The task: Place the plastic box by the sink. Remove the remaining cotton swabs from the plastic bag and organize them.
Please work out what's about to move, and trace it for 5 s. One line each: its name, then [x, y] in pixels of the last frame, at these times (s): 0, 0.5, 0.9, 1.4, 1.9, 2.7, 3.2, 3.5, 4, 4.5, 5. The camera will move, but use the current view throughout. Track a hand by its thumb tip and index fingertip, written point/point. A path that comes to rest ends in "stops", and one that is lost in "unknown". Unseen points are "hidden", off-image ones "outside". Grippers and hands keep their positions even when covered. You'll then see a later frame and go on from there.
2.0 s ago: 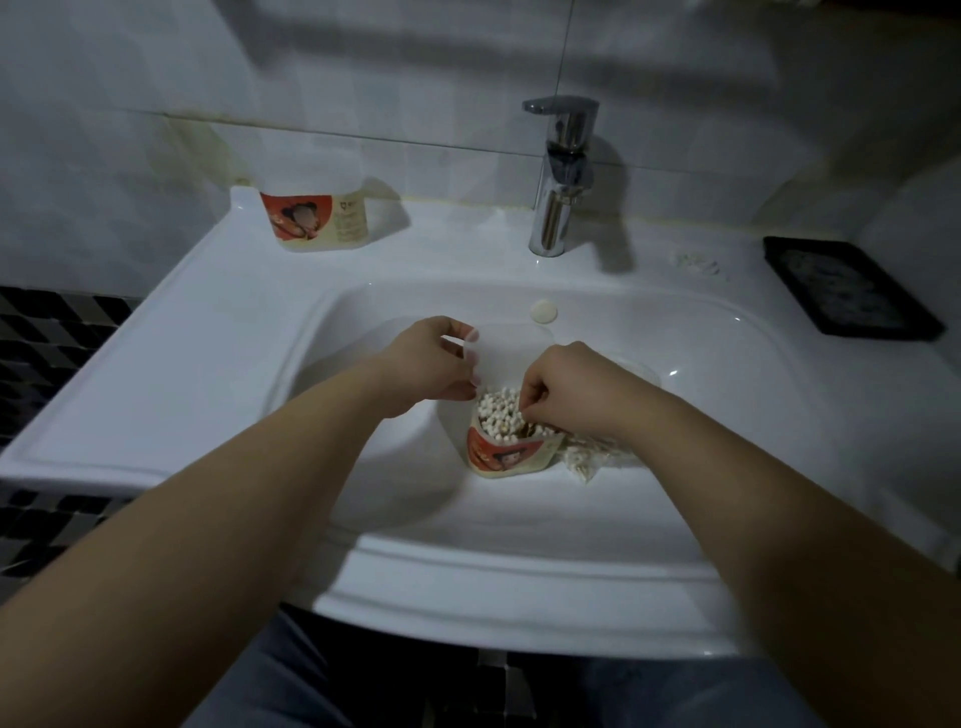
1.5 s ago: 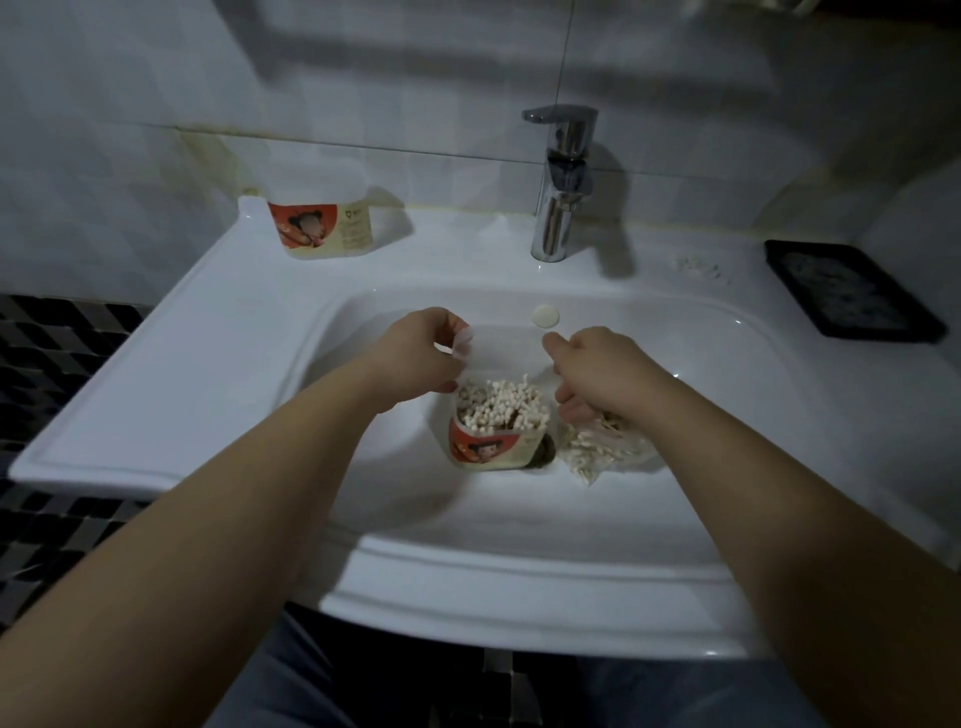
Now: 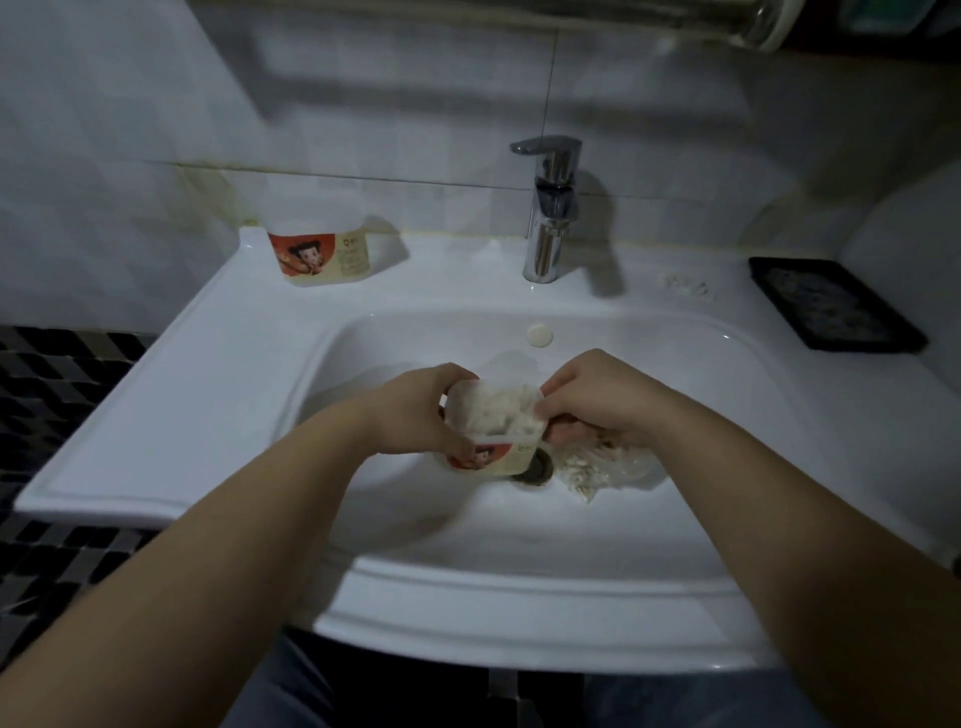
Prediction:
plastic swab box with red label: [494, 429] [451, 298] [442, 252] [443, 239] stops
plastic swab box with red label: [318, 240] [318, 240] [318, 240] [318, 240] [318, 240] [318, 240] [309, 239] [316, 248] [417, 310] [480, 358] [494, 431]
bundle of cotton swabs: hidden hidden [482, 420] [482, 420] [450, 367] [389, 267] [330, 242] [357, 236] [465, 308] [537, 368] [545, 411]
left hand: [471, 456]/[476, 387] [427, 307]/[419, 243] [426, 243]/[414, 211] [409, 268]/[390, 228] [444, 366]/[453, 348] [284, 242]/[297, 226] [310, 253]/[261, 211] [322, 257]/[260, 227] [412, 279]/[378, 246] [469, 274]/[453, 301] [467, 345]/[458, 360]
right hand: [541, 415]/[541, 415] [483, 310]/[481, 253] [466, 249]/[473, 206] [478, 269]/[479, 234] [493, 419]/[489, 423] [390, 261]/[391, 277] [331, 250]/[331, 260] [358, 257]/[365, 269] [464, 296]/[453, 305] [521, 364]/[530, 387] [534, 414]/[545, 425]

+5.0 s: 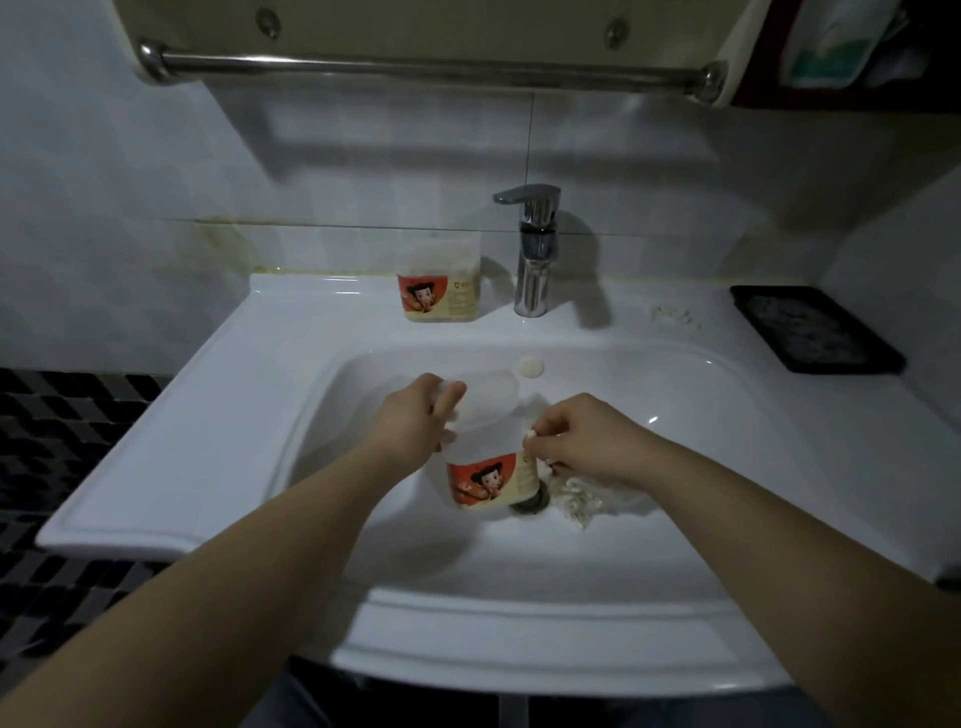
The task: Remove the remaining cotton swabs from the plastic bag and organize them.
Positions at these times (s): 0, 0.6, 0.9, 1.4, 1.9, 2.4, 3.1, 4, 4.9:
plastic swab box with red label: [488, 461] [502, 467] [503, 473] [509, 484] stops
bundle of cotton swabs: [532, 440] [537, 414] [533, 420] [520, 392] [560, 424] [566, 413] [557, 413] [515, 381] [527, 371]
left hand: [459, 379]/[452, 393] [453, 387]/[453, 389] [453, 390]/[460, 380] [539, 410]/[533, 384] [551, 434]/[558, 433] [548, 429]/[557, 425] [532, 418]/[560, 423] [513, 380]/[524, 376] [518, 382]/[537, 387]
right hand: [524, 443]/[535, 453] [540, 429]/[528, 413] [530, 431]/[526, 417] [532, 394]/[534, 397] [576, 428]/[572, 431] [563, 424]/[561, 414] [577, 415]/[571, 408] [599, 450]/[583, 452] [612, 368]/[603, 364]

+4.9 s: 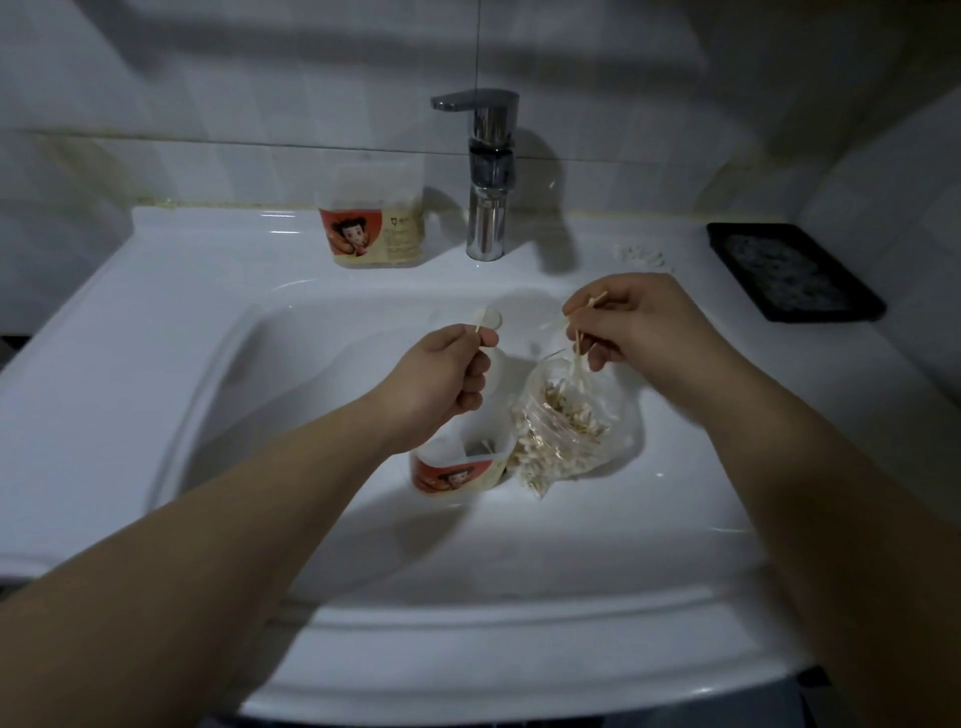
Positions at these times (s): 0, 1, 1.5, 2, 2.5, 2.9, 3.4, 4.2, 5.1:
bundle of cotton swabs: [479, 329] [493, 350] [500, 355] [450, 317] [486, 355] [479, 359] [479, 364] [488, 365] [485, 335]
left hand: [470, 340]/[492, 345] [496, 361]/[512, 365] [500, 341]/[500, 379] [463, 325]/[479, 328] [481, 332]/[513, 349] [488, 346]/[508, 349] [491, 355]/[499, 363] [493, 356]/[497, 384] [489, 331]/[513, 346]
right hand: [579, 322]/[568, 318] [533, 324]/[527, 306] [513, 352]/[502, 336] [516, 350]/[512, 330] [501, 326]/[500, 303] [501, 334]/[480, 313] [476, 398]/[465, 312] [549, 408]/[530, 390] [552, 342]/[538, 325]

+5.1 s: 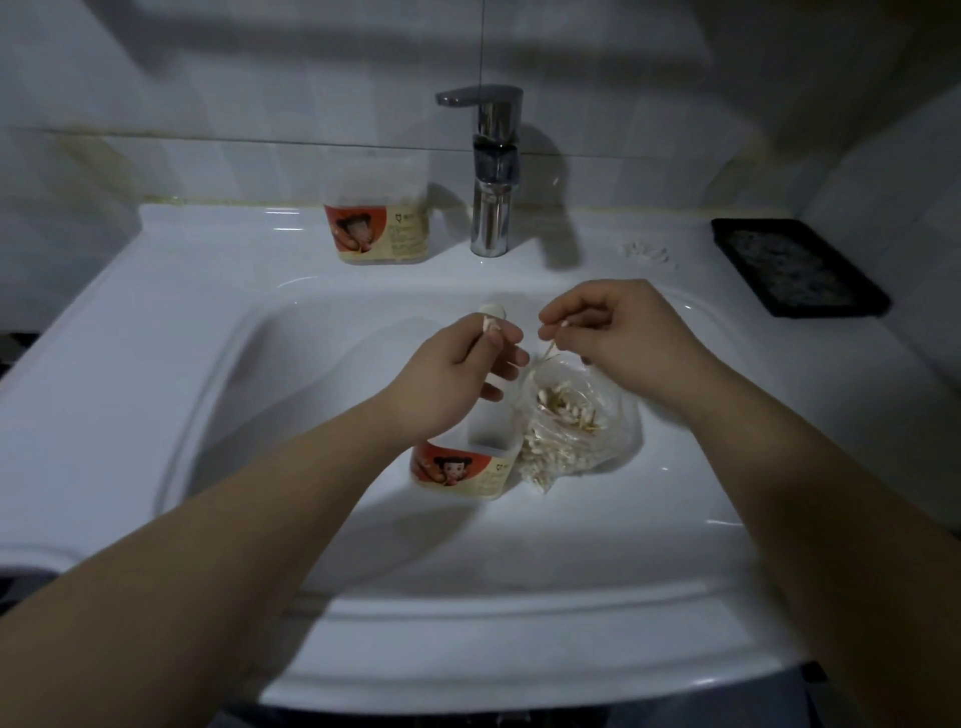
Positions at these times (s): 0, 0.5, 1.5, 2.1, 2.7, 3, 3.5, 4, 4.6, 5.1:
bundle of cotton swabs: [490, 330] [480, 327] [487, 384] [484, 343] [483, 343] [509, 366] [509, 364] [506, 365] [490, 337] [495, 347]
handful of cotton swabs: hidden hidden [561, 391] [571, 343] [587, 330] [550, 362] [564, 342] [546, 351] [567, 326] [543, 335]
left hand: [493, 326]/[517, 341] [489, 330]/[496, 351] [493, 364]/[505, 378] [490, 322]/[514, 329] [487, 327]/[513, 338] [519, 353]/[544, 374] [506, 356]/[518, 377] [527, 363]/[525, 384] [502, 339]/[506, 370] [507, 330]/[528, 372]
right hand: [556, 337]/[543, 320] [578, 393]/[541, 390] [564, 402]/[573, 406] [557, 354]/[547, 350] [574, 309]/[569, 309] [534, 344]/[532, 339] [543, 346]/[543, 335] [523, 357]/[529, 339] [550, 328]/[550, 305] [524, 331]/[530, 313]

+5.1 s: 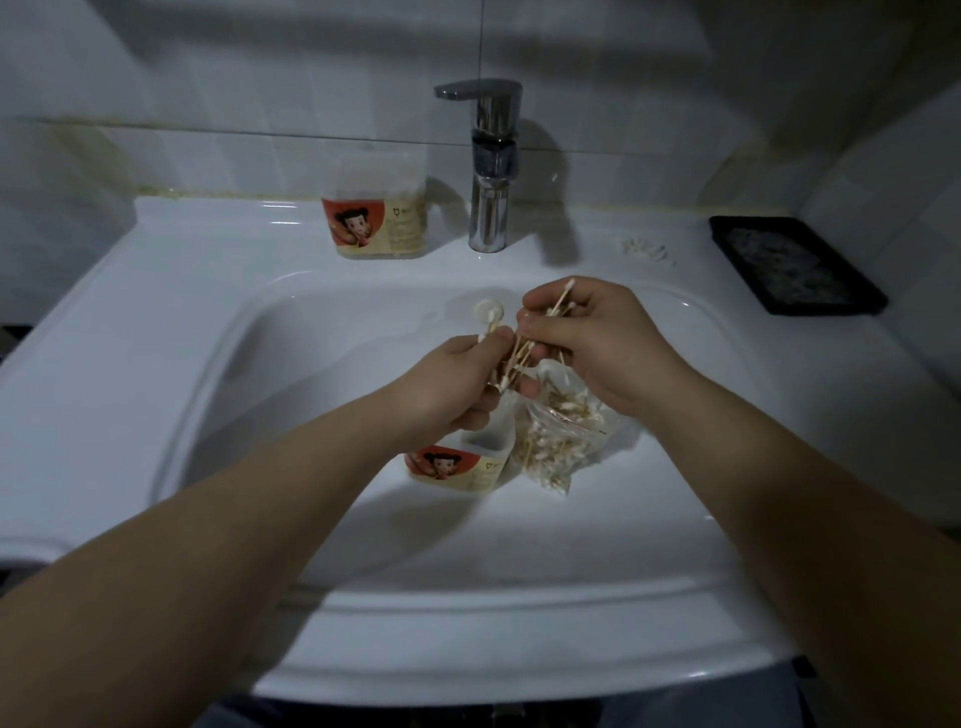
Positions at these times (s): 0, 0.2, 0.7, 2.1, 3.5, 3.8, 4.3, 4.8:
bundle of cotton swabs: [493, 342] [498, 340] [483, 334] [477, 333] [473, 342] [487, 345] [478, 358] [484, 367]
handful of cotton swabs: [541, 330] [555, 319] [567, 311] [552, 326] [550, 361] hidden hidden hidden
left hand: [504, 326]/[525, 367] [513, 325]/[531, 367] [498, 318]/[498, 357] [505, 346]/[503, 354] [495, 334]/[510, 356] [512, 341]/[533, 361] [510, 336]/[514, 361] [514, 351]/[528, 367]
right hand: [521, 326]/[527, 308] [529, 319]/[535, 304] [557, 297]/[563, 280] [536, 322]/[533, 316] [531, 324]/[517, 306] [517, 313]/[499, 285] [474, 441]/[476, 284] [477, 409]/[460, 300]

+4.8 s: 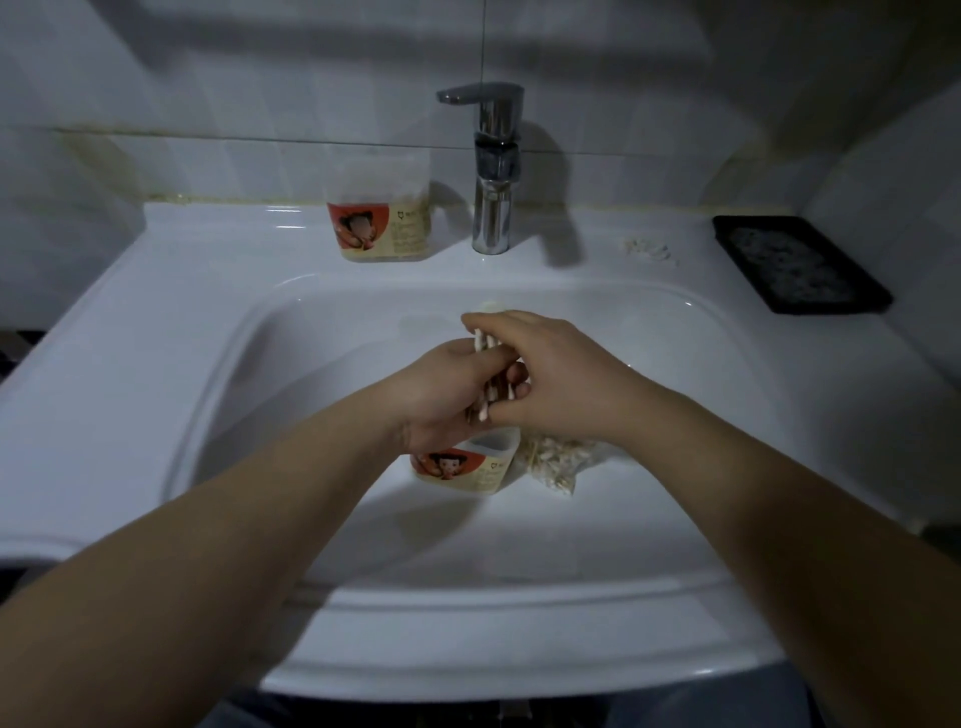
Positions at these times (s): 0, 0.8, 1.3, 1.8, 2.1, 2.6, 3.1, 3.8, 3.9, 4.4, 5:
clear plastic bag of cotton swabs: [563, 461] [563, 461] [563, 461] [534, 450] [552, 443] [555, 429] stops
bundle of cotton swabs: [488, 368] [462, 339] [472, 346] [476, 365] [479, 350] [493, 333] [495, 356] [492, 352] [486, 354] [470, 338] [472, 331]
handful of cotton swabs: hidden hidden hidden hidden [563, 383] [577, 357] [574, 331] [563, 322] [568, 318] [544, 336] [551, 316]
left hand: [517, 352]/[532, 367] [495, 332]/[483, 349] [507, 336]/[499, 363] [505, 356]/[497, 386] [507, 336]/[493, 363] [519, 326]/[528, 355] [514, 358]/[514, 384] [517, 350]/[527, 379] [516, 347]/[504, 378] [517, 359]/[480, 350] [485, 351]/[484, 347]
right hand: [481, 410]/[464, 301] [549, 345]/[533, 353] [553, 419]/[548, 409] [550, 421]/[540, 409] [562, 394]/[558, 403] [563, 361]/[548, 364] [580, 325]/[578, 330] [559, 312]/[557, 312] [569, 306]/[567, 305] [541, 331]/[540, 328] [551, 315]/[545, 317]

